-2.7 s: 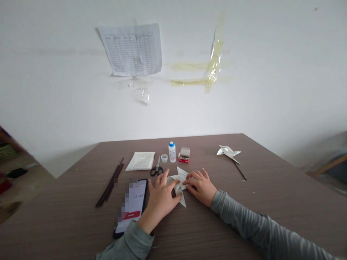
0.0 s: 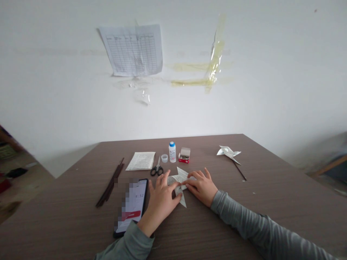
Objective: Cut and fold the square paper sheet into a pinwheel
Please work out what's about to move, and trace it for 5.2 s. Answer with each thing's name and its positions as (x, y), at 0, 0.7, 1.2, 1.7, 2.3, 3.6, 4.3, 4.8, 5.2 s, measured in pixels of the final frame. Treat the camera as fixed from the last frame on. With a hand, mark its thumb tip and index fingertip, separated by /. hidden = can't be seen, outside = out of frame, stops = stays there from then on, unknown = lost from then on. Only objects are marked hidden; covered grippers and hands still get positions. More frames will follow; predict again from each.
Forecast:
white glue bottle with blue top: (172, 152) (172, 152) (172, 152) (172, 152) (171, 154) (194, 158) (198, 161) (193, 166) (188, 171)
left hand: (175, 194)/(180, 185) (170, 191)/(175, 180) (166, 188)/(170, 179) (165, 187)/(168, 181) (162, 187)/(166, 182) (163, 187)/(166, 180) (162, 188)/(172, 186) (164, 189)/(172, 186) (165, 189)/(173, 187)
right hand: (185, 184)/(181, 186) (188, 184)/(186, 188) (187, 184)/(189, 193) (187, 171)/(184, 172) (173, 159)/(165, 154) (198, 158)/(186, 153) (192, 163)/(191, 155) (186, 170)/(188, 170) (182, 180)/(184, 178)

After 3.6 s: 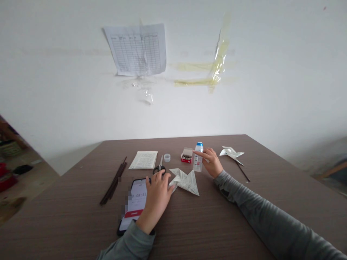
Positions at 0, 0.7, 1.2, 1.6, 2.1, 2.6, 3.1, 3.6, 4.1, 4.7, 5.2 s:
white glue bottle with blue top: (198, 157) (203, 160) (198, 164) (193, 170) (190, 171) (190, 171) (192, 168) (200, 163) (197, 161) stops
left hand: (167, 185)/(171, 178) (167, 186)/(176, 184) stops
right hand: (202, 157)/(191, 152) (197, 162)/(195, 154) (191, 168)/(192, 169) (186, 178)/(188, 177) (186, 179)/(185, 176) (185, 179)/(186, 175) (185, 178)/(187, 175) (191, 169)/(190, 158) (197, 161)/(192, 158) (196, 165)/(195, 167) (195, 166)/(198, 161)

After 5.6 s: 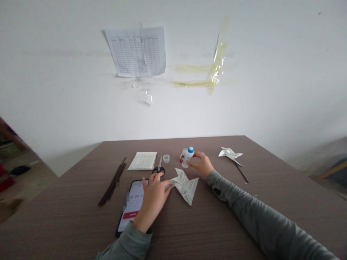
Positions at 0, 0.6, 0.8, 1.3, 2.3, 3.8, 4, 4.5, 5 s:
white glue bottle with blue top: (188, 157) (175, 156) (176, 155) stops
left hand: (166, 187)/(172, 186) (165, 186)/(170, 185) (165, 187)/(170, 185) (165, 186)/(170, 186) (174, 187)/(177, 185) (175, 192)/(178, 186) (175, 192)/(178, 186) (176, 191)/(179, 184) (178, 192)/(183, 184)
right hand: (185, 162)/(190, 160) (175, 160)/(177, 157) (175, 159)/(176, 156) (178, 157)/(176, 150) (188, 199)/(184, 193) (189, 184)/(184, 186) stops

